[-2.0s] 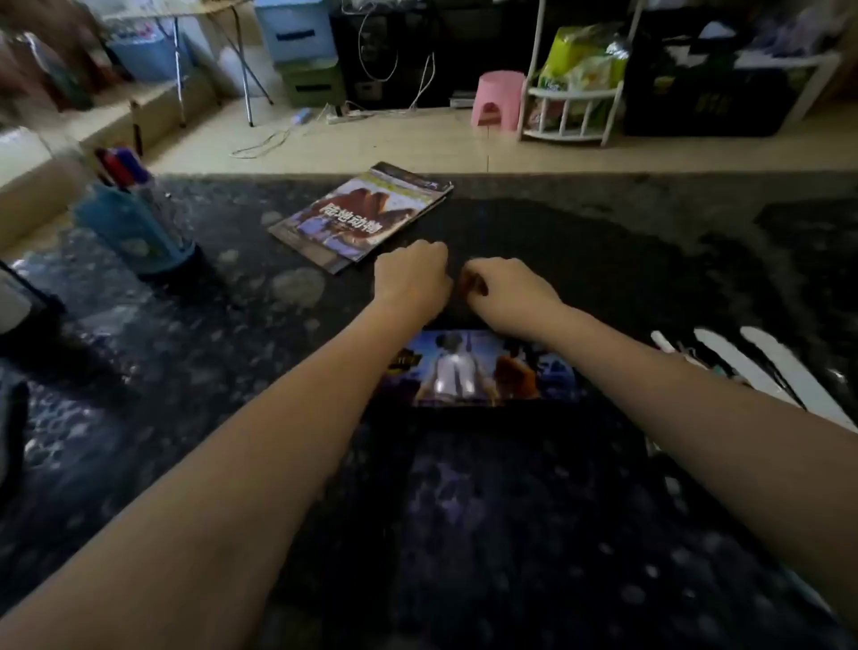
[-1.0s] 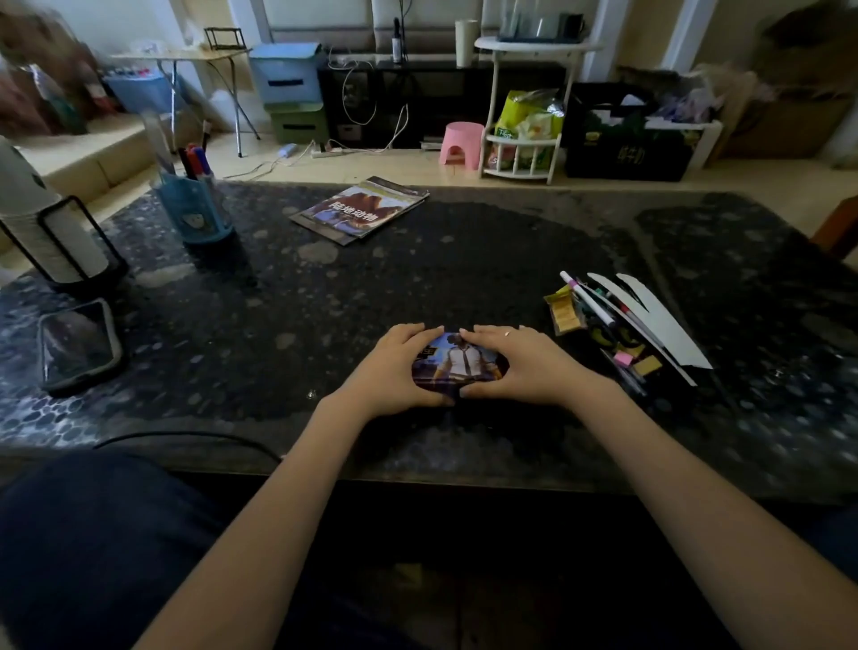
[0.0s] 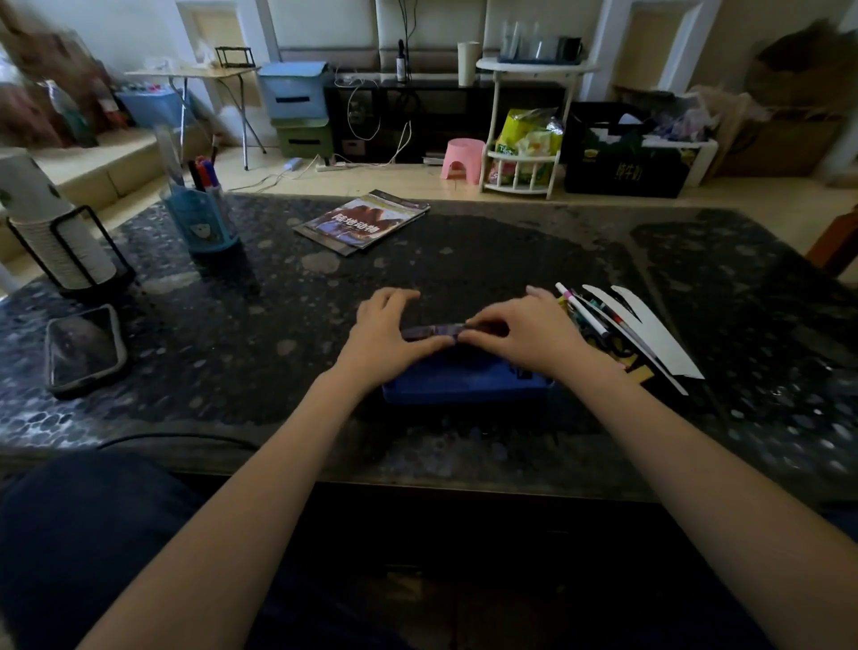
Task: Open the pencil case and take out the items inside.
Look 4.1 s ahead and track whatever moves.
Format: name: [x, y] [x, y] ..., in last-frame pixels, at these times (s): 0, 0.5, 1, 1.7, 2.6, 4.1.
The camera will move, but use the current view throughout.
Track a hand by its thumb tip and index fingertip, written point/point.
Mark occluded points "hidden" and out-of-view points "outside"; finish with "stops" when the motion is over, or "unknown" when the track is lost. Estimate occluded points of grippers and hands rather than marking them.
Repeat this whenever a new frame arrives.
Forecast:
blue tin pencil case: [459, 351] [460, 335] [476, 335] [476, 331] [454, 304] [454, 304]
blue inner tray: [466, 375] [463, 365] [479, 361] [483, 350] [475, 384] [484, 380]
left hand: [449, 339]/[419, 294] [425, 309]/[408, 278] [422, 330]/[422, 323] [447, 387]/[415, 315] [420, 334]/[402, 284] [434, 360]/[425, 321]
right hand: [459, 331]/[464, 319] [477, 350]/[465, 321] [466, 378]/[460, 348] [482, 372]/[474, 363] [460, 410]/[454, 408] [604, 357]/[617, 346]

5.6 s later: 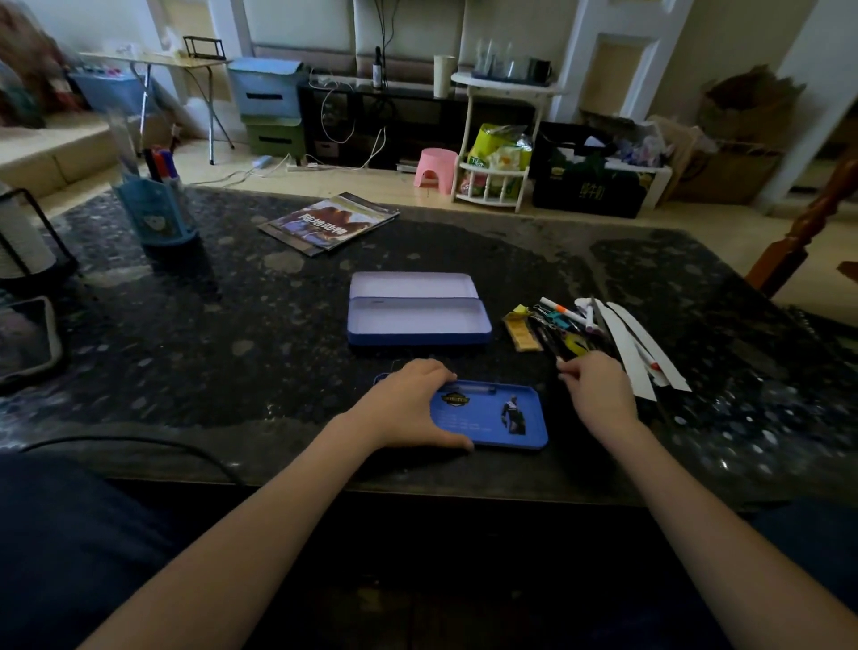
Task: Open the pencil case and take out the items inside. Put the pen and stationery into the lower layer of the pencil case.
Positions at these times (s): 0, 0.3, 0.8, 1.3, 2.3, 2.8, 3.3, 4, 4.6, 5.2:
blue inner tray: [463, 411] [471, 390] [464, 390] [464, 389] [466, 382] [465, 383] [459, 384] [463, 383] stops
black gel pen: hidden [553, 345] [440, 385] [439, 376] [450, 371] stops
black gel pen: hidden hidden hidden hidden hidden [462, 370] [447, 383] [442, 378] [452, 379] [452, 379]
left hand: [474, 439]/[460, 374] [487, 416]/[465, 354] [438, 410]/[414, 343] [438, 408]/[414, 349] [443, 401]/[417, 345] [440, 401]/[418, 346] [440, 401]/[418, 344] [441, 402]/[416, 344] [440, 399]/[420, 344] [439, 395]/[421, 341]
right hand: [566, 372]/[563, 359] [574, 368]/[571, 358] [474, 375]/[452, 373] [472, 364]/[458, 366] [584, 365]/[589, 329] [503, 368]/[491, 357] [465, 387]/[472, 386] [454, 374]/[460, 366] [578, 346]/[584, 329] [602, 363]/[616, 344]

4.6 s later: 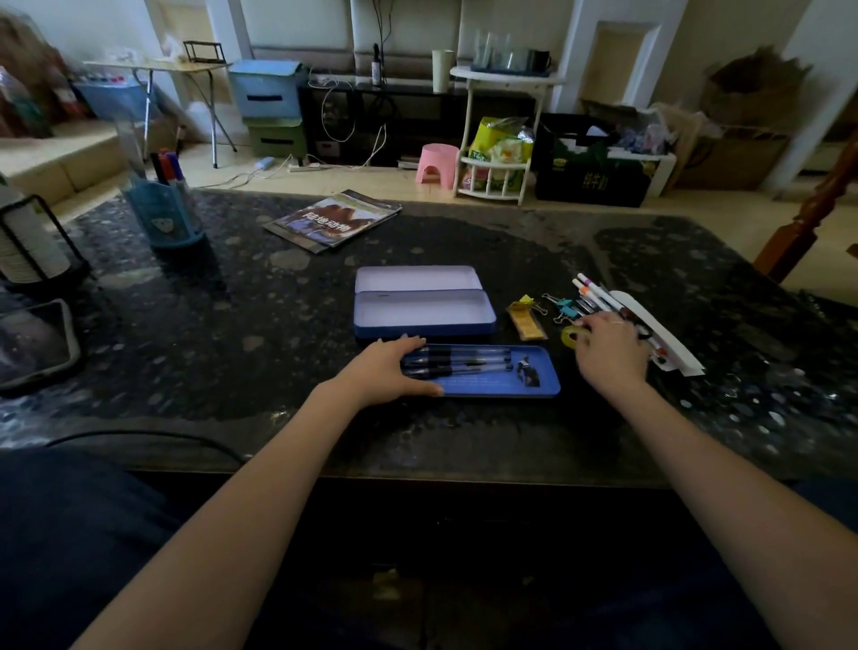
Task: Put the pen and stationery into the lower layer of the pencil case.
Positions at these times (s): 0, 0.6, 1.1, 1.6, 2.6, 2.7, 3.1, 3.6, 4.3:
black gel pen: hidden hidden [601, 328] [487, 345] [464, 384] stops
black gel pen: hidden hidden hidden hidden hidden hidden hidden [601, 325] [470, 372]
black-handled scissors: [633, 321] [633, 321] [633, 321] [633, 321] [633, 321] [644, 321] [665, 336] [674, 344] [674, 344]
right hand: [582, 333]/[587, 316] [606, 349]/[620, 331] [610, 356]/[633, 342] [506, 347]/[506, 346] [565, 319]/[566, 311] [591, 328]/[595, 320] [616, 332]/[625, 315] [603, 337]/[616, 344] [488, 376]/[488, 373]

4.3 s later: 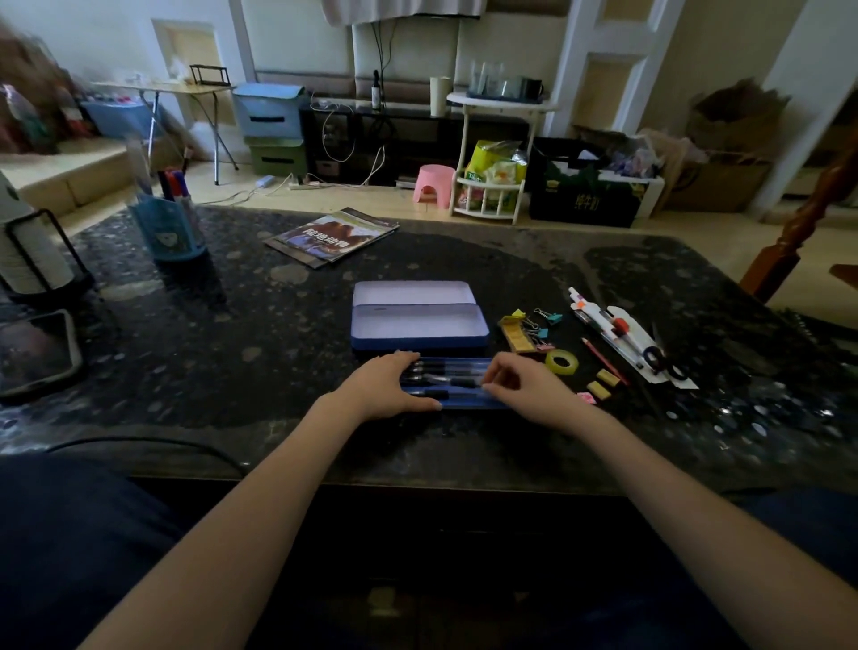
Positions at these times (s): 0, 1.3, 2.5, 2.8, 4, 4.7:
black gel pen: hidden hidden [542, 326] [456, 388] stops
left hand: [443, 401]/[418, 349] [446, 405]/[424, 356] [449, 404]/[430, 348] [446, 410]/[429, 354] [608, 357]/[626, 327] [601, 347]/[611, 339]
right hand: [481, 387]/[481, 383] [540, 326]/[535, 321] [557, 331]/[559, 333] [465, 390]/[456, 385] [626, 365]/[615, 345] [620, 359]/[623, 363]

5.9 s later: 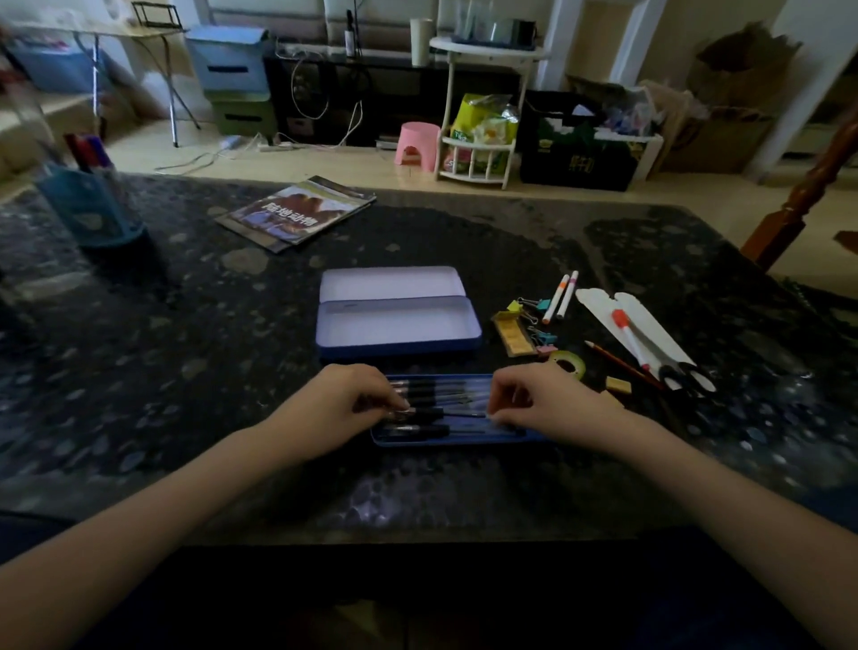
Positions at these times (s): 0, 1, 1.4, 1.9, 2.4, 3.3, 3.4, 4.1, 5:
red pencil: [625, 365] [625, 365] [625, 365] [603, 354] [583, 344] [416, 436] [415, 437] [412, 438] [438, 439]
left hand: [393, 417]/[412, 407] [400, 443]/[405, 426] [400, 433]/[402, 424] [397, 415]/[395, 410] [405, 423]/[401, 391] [404, 431]/[410, 395] [403, 430]/[410, 395] [407, 426]/[411, 386] [411, 452]/[424, 379]
right hand: [487, 419]/[486, 411] [475, 438]/[472, 425] [474, 430]/[474, 421] [581, 330]/[569, 319] [594, 338]/[582, 333] [423, 435]/[408, 429] [418, 435]/[405, 430] [415, 436]/[401, 420] [450, 383]/[438, 373]

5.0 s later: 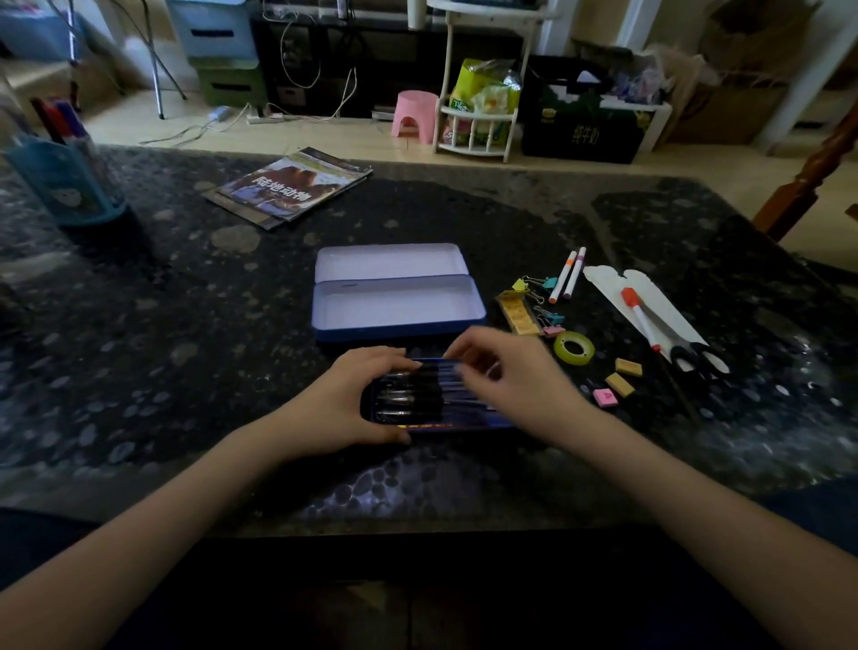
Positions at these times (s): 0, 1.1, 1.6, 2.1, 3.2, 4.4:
yellow-green tape roll: [574, 347] [530, 371] stops
small pink eraser: [605, 397] [605, 397] [605, 397] [605, 397] [531, 373] [534, 382]
small tan eraser: [619, 385] [619, 385] [619, 385] [619, 385] [619, 385] [529, 369]
right hand: [455, 368]/[441, 357] [526, 396]/[502, 351] [519, 391]/[503, 345] [618, 374]/[608, 362] [519, 371]/[515, 364] [516, 366]/[522, 356]

